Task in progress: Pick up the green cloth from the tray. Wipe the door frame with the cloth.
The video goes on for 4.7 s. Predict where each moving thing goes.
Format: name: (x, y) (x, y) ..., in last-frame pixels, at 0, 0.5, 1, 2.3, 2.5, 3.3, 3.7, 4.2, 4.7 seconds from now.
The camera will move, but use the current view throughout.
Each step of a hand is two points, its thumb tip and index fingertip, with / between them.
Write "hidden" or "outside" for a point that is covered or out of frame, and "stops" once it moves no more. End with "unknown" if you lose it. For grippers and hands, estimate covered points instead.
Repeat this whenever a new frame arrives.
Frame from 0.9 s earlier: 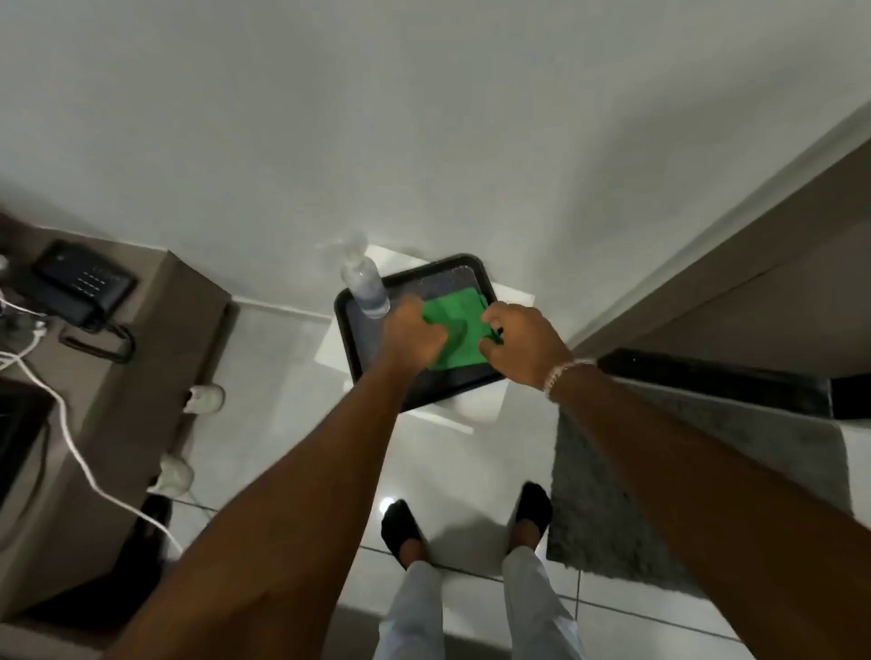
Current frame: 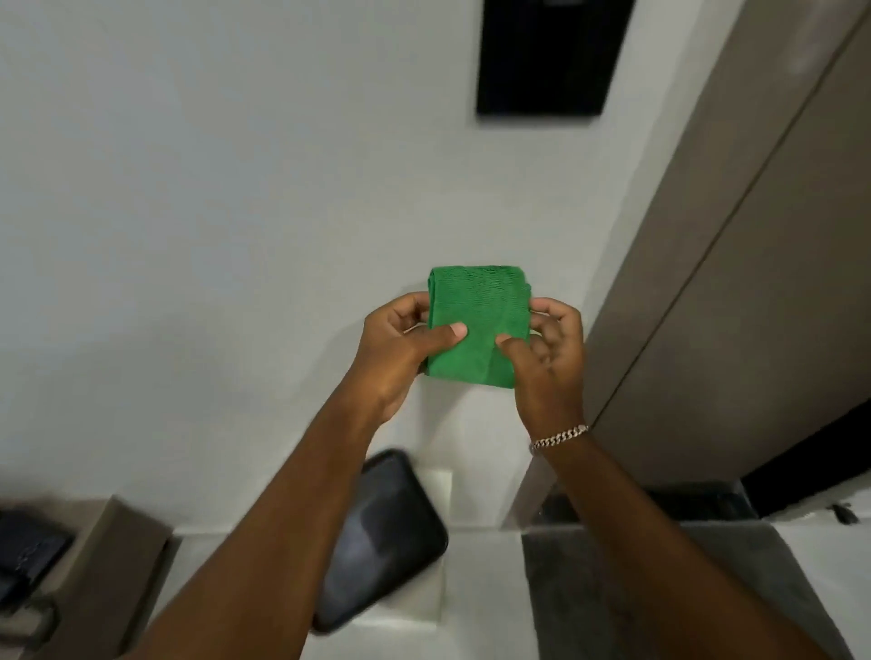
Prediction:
folded green cloth: (478, 325) outside outside outside outside hidden outside hidden outside
left hand: (467, 326)/(464, 297) (797, 5)/outside outside outside outside outside outside outside outside
right hand: (508, 333)/(536, 303) outside outside outside outside unknown

